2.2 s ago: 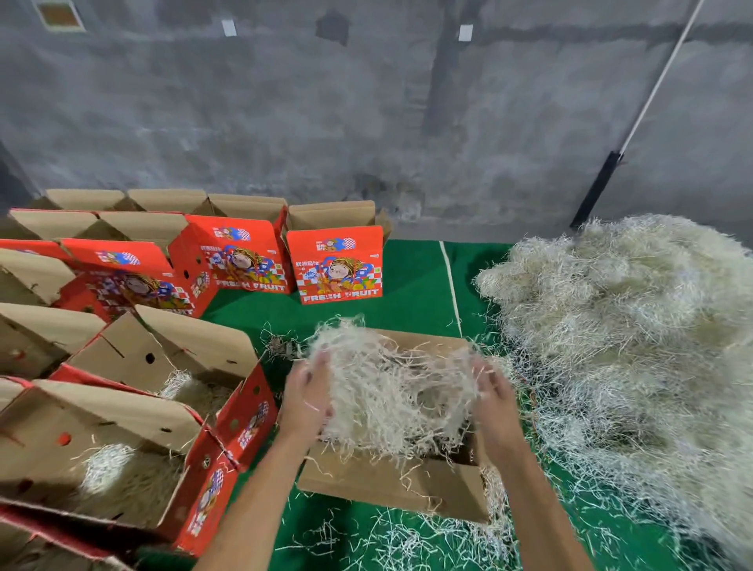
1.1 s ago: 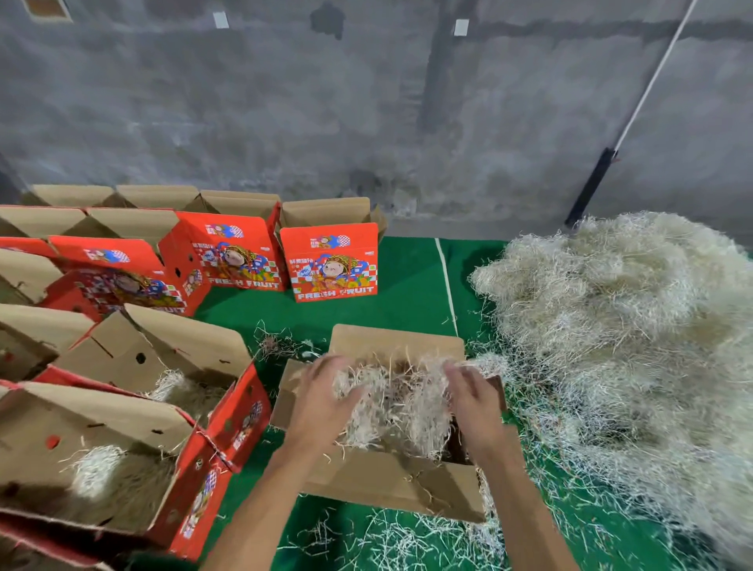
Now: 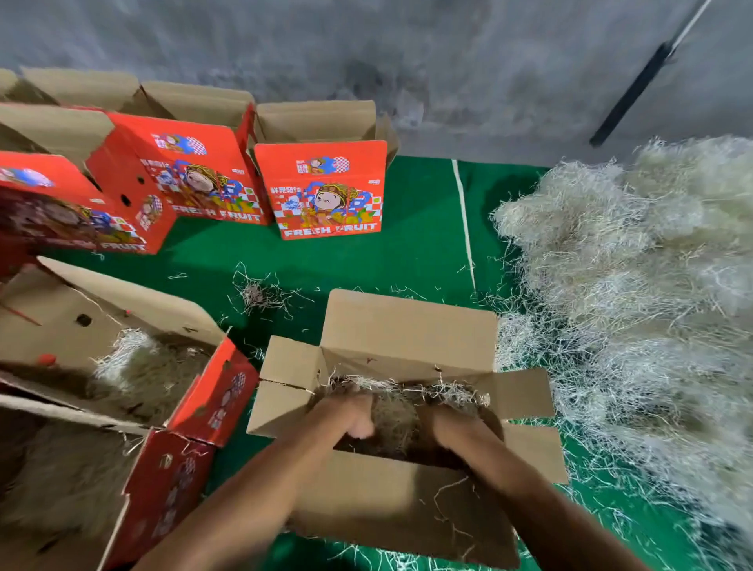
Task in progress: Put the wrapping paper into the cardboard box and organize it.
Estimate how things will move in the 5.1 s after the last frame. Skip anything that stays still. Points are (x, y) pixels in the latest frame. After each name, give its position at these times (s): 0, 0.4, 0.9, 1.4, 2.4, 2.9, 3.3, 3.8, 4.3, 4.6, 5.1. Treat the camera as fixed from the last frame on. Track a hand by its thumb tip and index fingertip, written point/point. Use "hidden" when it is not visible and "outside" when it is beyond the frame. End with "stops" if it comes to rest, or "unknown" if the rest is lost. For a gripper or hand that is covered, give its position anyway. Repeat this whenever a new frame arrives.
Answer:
bunch of shredded paper: (398, 412) (389, 415) (403, 424) (401, 420) (388, 422) (385, 423) (385, 421) stops
left hand: (355, 425)/(363, 396) (344, 420)/(350, 415) (354, 407)/(364, 397) (367, 421)/(366, 411) (335, 421)/(356, 391) (345, 429)/(358, 405) (351, 424)/(358, 405) (355, 428)/(347, 417) (362, 436)/(361, 427) (355, 456)/(352, 452) (349, 421)/(352, 403)
right hand: (420, 437)/(421, 424) (405, 427)/(395, 419) (448, 412)/(427, 402) (430, 422)/(424, 405) (415, 443)/(417, 421) (398, 443)/(384, 401) (413, 429)/(399, 408) (419, 448)/(424, 442) (412, 465)/(412, 467) (406, 465)/(413, 468) (411, 429)/(420, 411)

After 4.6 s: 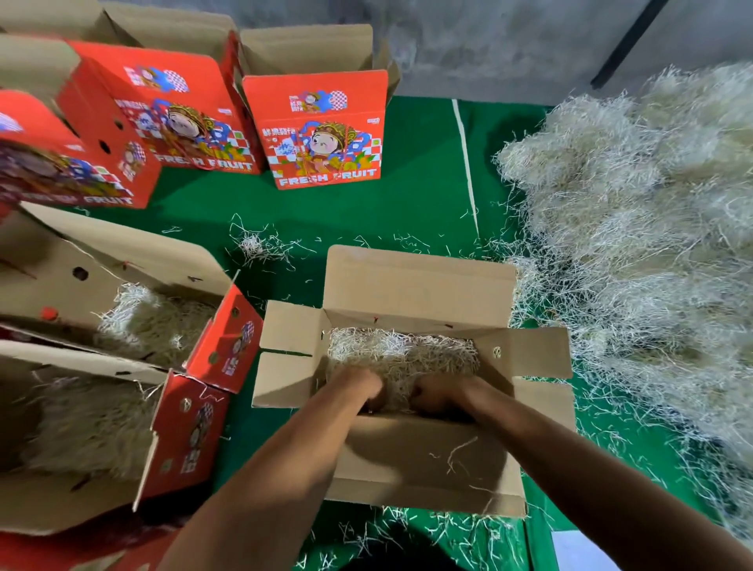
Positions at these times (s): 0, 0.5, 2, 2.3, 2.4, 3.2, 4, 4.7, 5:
red cardboard fruit box: (412, 379) (412, 379) (422, 356) (409, 336) (407, 327) (234, 221) (50, 198) outside outside
bunch of shredded paper: (401, 363) (400, 358) (428, 380) (449, 365) (442, 351) hidden hidden hidden hidden
left hand: (367, 396)/(364, 393) (360, 364)/(361, 348) (410, 442)/(453, 403) (407, 380)/(423, 367) (394, 360)/(409, 345) (201, 236)/(203, 244) (72, 214)/(88, 221) outside outside
right hand: (418, 401)/(424, 404) (422, 368)/(428, 352) (542, 337)/(536, 342) (521, 324)/(508, 340) (516, 324)/(502, 336) (313, 218)/(309, 235) (152, 198)/(144, 209) (42, 200)/(26, 205) (7, 203)/outside

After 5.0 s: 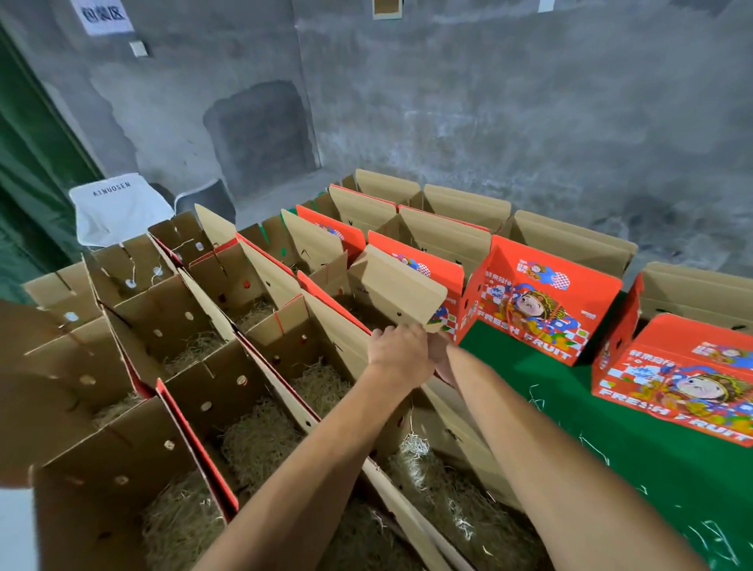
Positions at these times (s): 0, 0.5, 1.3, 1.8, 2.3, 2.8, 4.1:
red cardboard fruit box: (428, 253) (433, 256) (433, 282) (525, 363) outside outside outside
left hand: (422, 356)/(418, 331) (461, 297)/(461, 282) (449, 279)/(458, 279) (570, 365)/(571, 361) outside outside outside
right hand: (423, 346)/(419, 343) (478, 276)/(470, 273) (476, 314)/(469, 316) (607, 435)/(603, 431) outside outside outside

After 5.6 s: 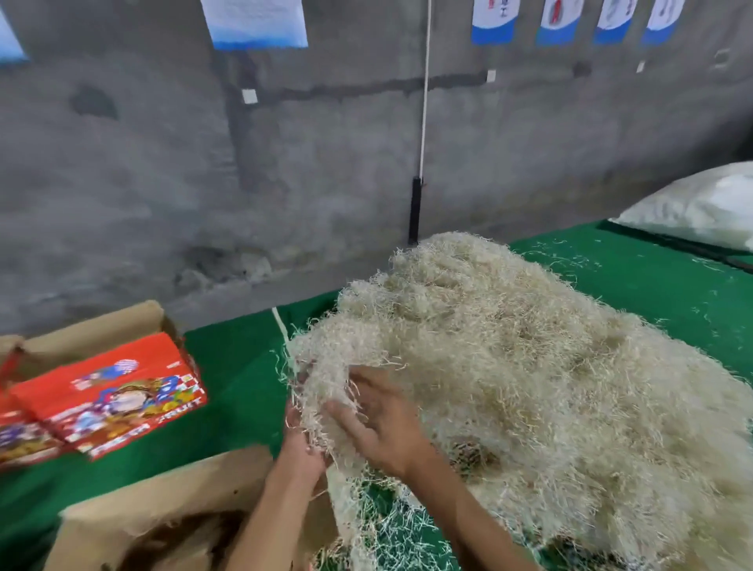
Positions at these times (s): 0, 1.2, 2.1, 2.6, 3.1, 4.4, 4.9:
bunch of shredded paper: (333, 374) (176, 559) (152, 552) (184, 552) (189, 535) (200, 565) (209, 564)
left hand: (313, 399)/(335, 402) outside/(108, 555) (37, 543)/outside (102, 556)/(115, 565) (137, 525)/(159, 536) (166, 565)/(161, 547) outside
right hand: (335, 397)/(343, 395) (224, 483)/(220, 518) (287, 450)/(276, 487) (238, 459)/(252, 488) (215, 496)/(204, 535) (223, 526)/(223, 519) (225, 570)/(231, 552)

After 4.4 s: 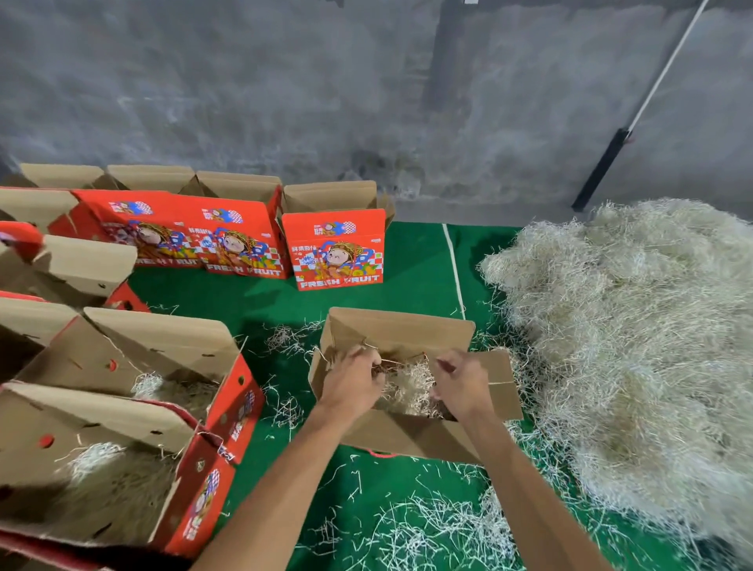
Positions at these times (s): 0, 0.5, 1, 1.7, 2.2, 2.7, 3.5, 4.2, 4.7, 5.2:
red cardboard fruit box: (406, 389) (406, 389) (406, 389) (406, 389) (406, 389) (406, 389) (406, 389) (401, 420) (402, 420) (397, 437)
bunch of shredded paper: (408, 386) (389, 378) (386, 387) (394, 391) (390, 390) (394, 389) (391, 391) (380, 404) (394, 401) (389, 412)
left hand: (385, 375)/(380, 362) (369, 397)/(374, 400) (343, 403)/(350, 390) (362, 397)/(374, 376) (374, 427)/(374, 426) (361, 401)/(363, 396) (346, 404)/(347, 402) (336, 411)/(353, 398) (361, 420)/(367, 418) (357, 432)/(366, 426)
right hand: (432, 368)/(431, 364) (404, 401)/(405, 392) (421, 407)/(419, 394) (419, 431)/(422, 393) (414, 417)/(402, 414) (436, 404)/(429, 397) (411, 439)/(418, 441) (419, 422)/(414, 420) (424, 424)/(421, 418) (423, 418)/(415, 412)

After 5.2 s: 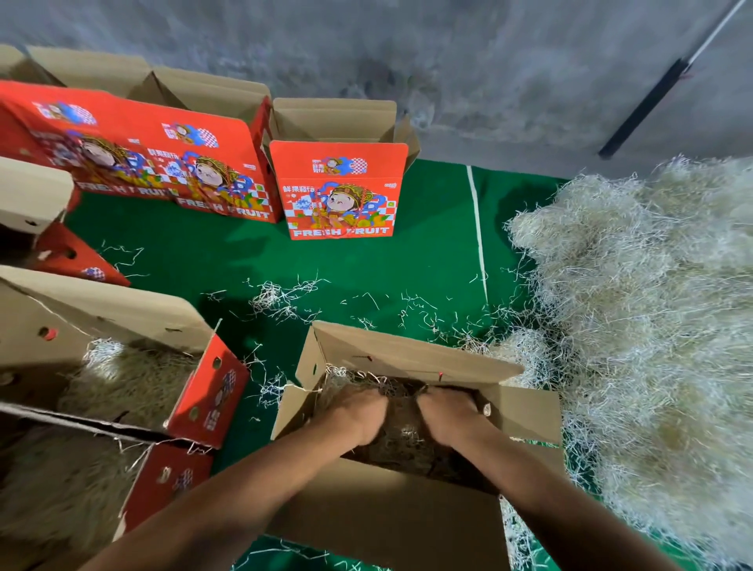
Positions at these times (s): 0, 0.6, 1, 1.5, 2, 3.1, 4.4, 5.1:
red cardboard fruit box: (406, 441) (413, 415) (407, 408) (407, 434) (368, 375) (111, 260) (31, 241) (20, 252)
bunch of shredded paper: (402, 424) (434, 473) (434, 473) (423, 471) hidden hidden hidden hidden
left hand: (357, 425)/(367, 417) (401, 382)/(399, 382) (476, 527)/(451, 469) (404, 494)/(450, 470) (366, 392)/(384, 390) (123, 277)/(145, 289) (91, 280)/(99, 287) outside
right hand: (436, 417)/(425, 406) (439, 385)/(436, 376) (509, 401)/(548, 374) (500, 393)/(500, 370) (450, 378)/(454, 358) (209, 270)/(217, 253) (140, 267)/(138, 279) outside

